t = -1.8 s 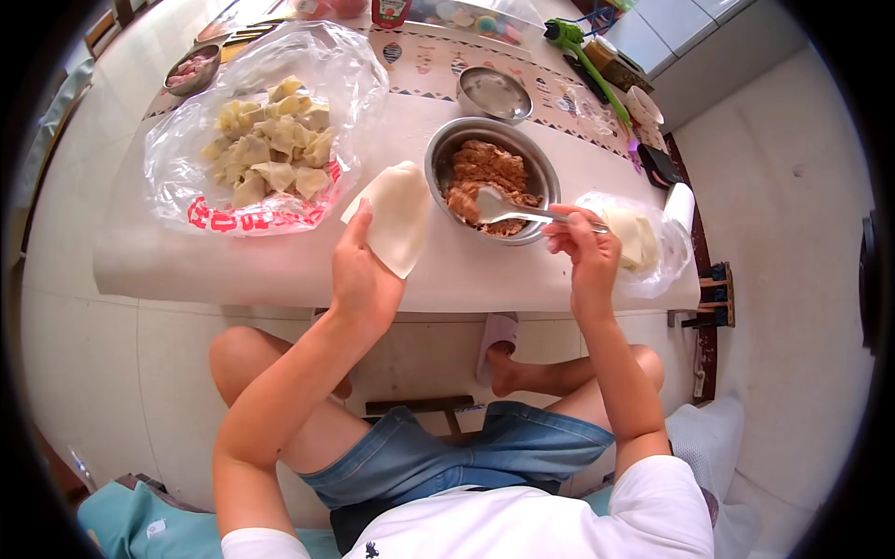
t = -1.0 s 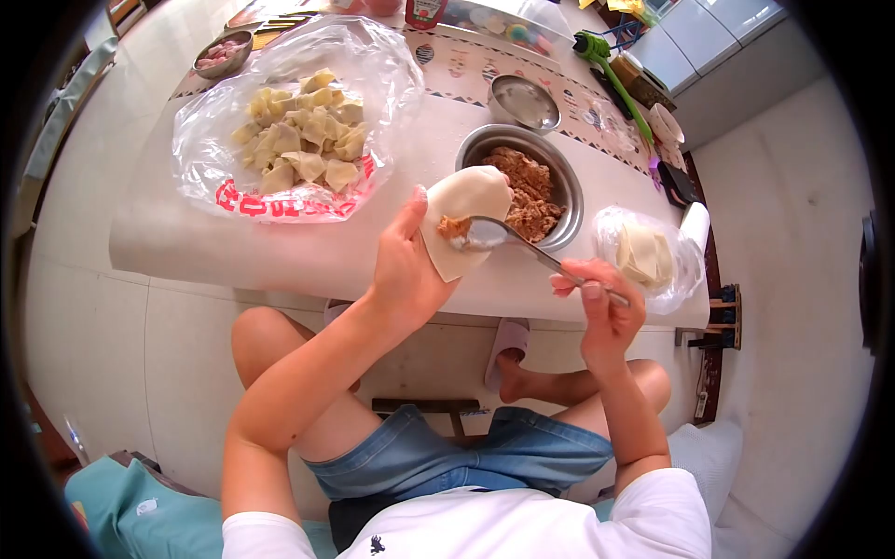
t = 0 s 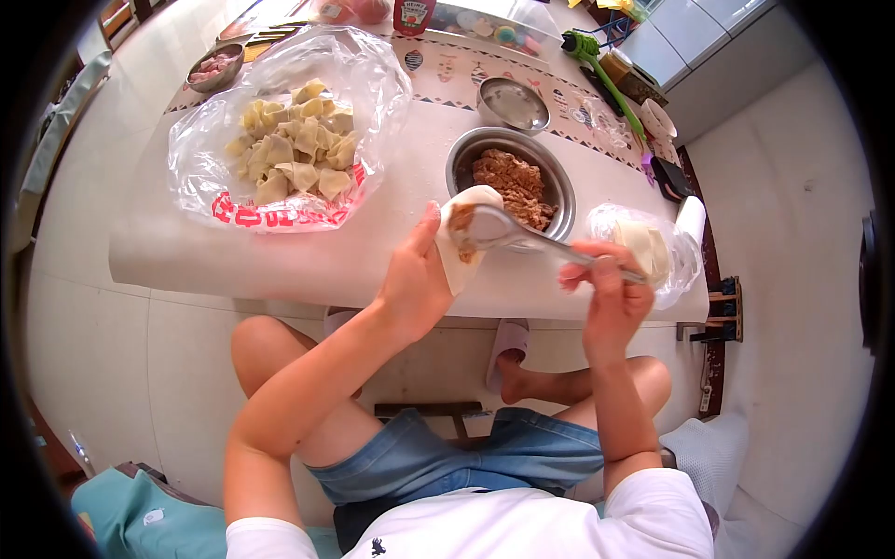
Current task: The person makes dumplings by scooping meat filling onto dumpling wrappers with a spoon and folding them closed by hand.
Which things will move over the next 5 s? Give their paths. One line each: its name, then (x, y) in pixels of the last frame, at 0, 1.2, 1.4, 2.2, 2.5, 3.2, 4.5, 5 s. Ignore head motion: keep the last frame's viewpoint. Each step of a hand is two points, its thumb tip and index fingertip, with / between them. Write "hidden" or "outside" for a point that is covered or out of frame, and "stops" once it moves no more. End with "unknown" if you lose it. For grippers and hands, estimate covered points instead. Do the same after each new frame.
metal spoon: (545, 243) (571, 260) (566, 264) (529, 233) (527, 231) (522, 224) stops
pale square dumpling wrapper: (463, 235) (453, 217) (456, 222) (452, 224) (472, 232) (477, 230) (486, 232) (478, 233)
left hand: (432, 206)/(477, 200) (409, 188)/(458, 179) (416, 194)/(460, 184) (414, 201)/(447, 191) (440, 205)/(484, 194) (473, 243)/(487, 211) (496, 244)/(491, 220) (489, 239)/(484, 220)
right hand: (601, 253)/(578, 241) (632, 273)/(607, 264) (626, 281)/(603, 270) (521, 282)/(523, 233) (478, 296)/(483, 281) (506, 268)/(512, 257) (501, 279)/(498, 278) (494, 282)/(491, 277)

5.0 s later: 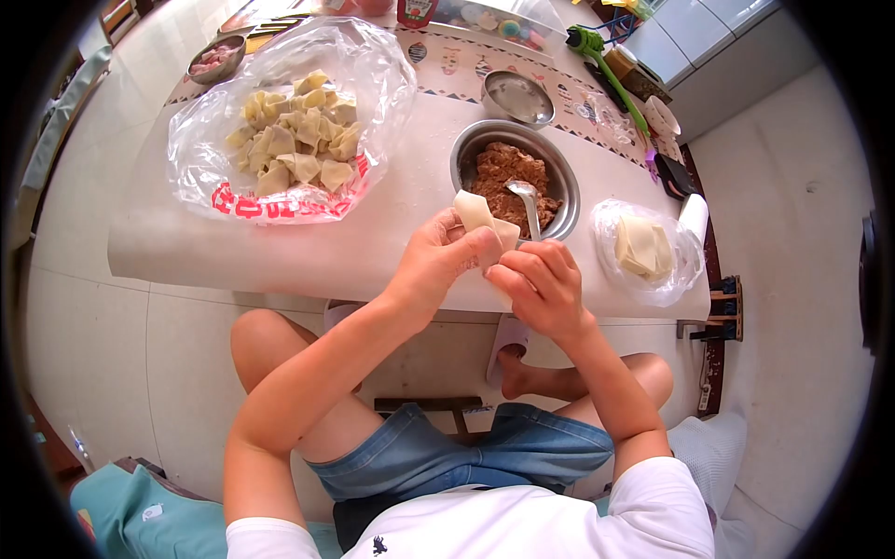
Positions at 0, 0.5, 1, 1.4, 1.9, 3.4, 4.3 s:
pale square dumpling wrapper: (484, 226) (503, 233) (469, 185) (485, 197) (488, 214) (517, 248) (244, 178)
left hand: (495, 232)/(490, 213) (497, 240)/(499, 212) (453, 186)/(462, 159) (454, 195)/(465, 167) (464, 200)/(476, 192) (504, 266)/(519, 246) (519, 234)/(523, 185)
right hand: (499, 277)/(496, 271) (516, 242)/(523, 228) (531, 97)/(535, 100) (506, 184)/(505, 145) (502, 221)/(505, 210) (516, 246)/(515, 189) (642, 253)/(643, 248)

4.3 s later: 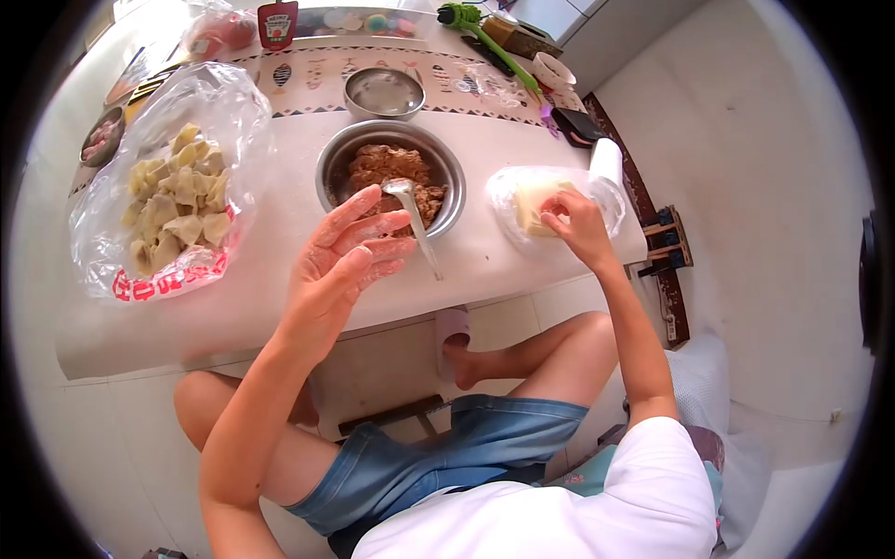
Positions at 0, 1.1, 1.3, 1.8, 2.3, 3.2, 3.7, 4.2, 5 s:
metal spoon: (418, 226) (418, 226) (418, 226) (438, 178) (409, 229) (385, 283) (410, 210) (395, 268) (378, 246)
pale square dumpling wrapper: (543, 208) (497, 217) (390, 297) (293, 268) (292, 258) (335, 256) (323, 255) (334, 258) (335, 255)
left hand: (367, 247)/(372, 190) (398, 275)/(433, 249) (376, 269)/(416, 250) (277, 249)/(294, 222) (271, 242)/(289, 214) (289, 232)/(334, 216) (286, 230)/(323, 219) (300, 242)/(343, 223) (288, 237)/(343, 219)
right hand: (548, 215)/(548, 210) (550, 179)/(530, 177) (458, 223)/(451, 204) (454, 202)/(447, 185) (438, 245)/(429, 233) (420, 323)/(402, 317) (495, 285)/(477, 257) (465, 224)/(431, 245) (473, 218)/(437, 224)

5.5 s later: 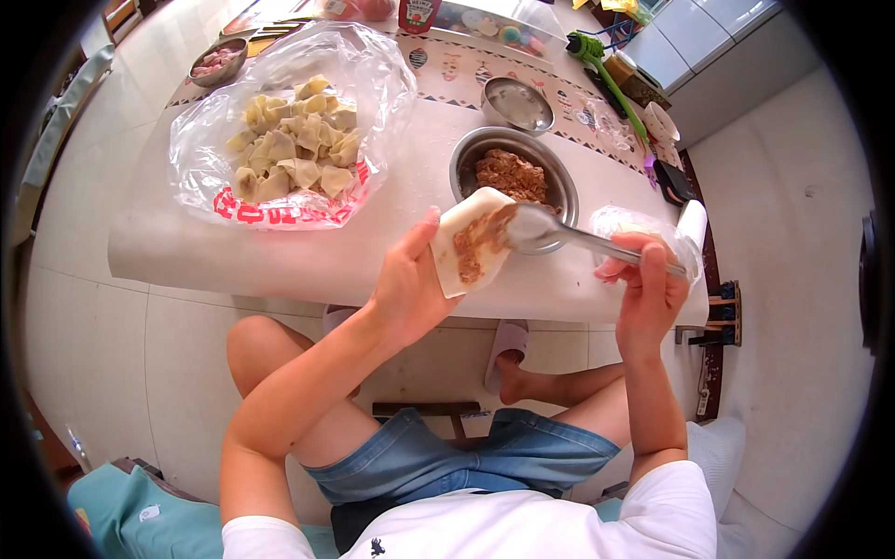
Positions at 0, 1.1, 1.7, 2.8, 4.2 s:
metal spoon: (587, 240) (533, 223) stops
pale square dumpling wrapper: (474, 242) (479, 242) (478, 233) (478, 234) (497, 209)
left hand: (433, 209)/(483, 210) (442, 217)/(496, 209) (481, 237)/(492, 209) (474, 231)/(495, 218) (483, 232)/(486, 192)
right hand: (658, 248)/(615, 242) (492, 289)/(504, 284) (513, 268)/(513, 257) (513, 266)/(510, 254) (556, 130)/(538, 133)

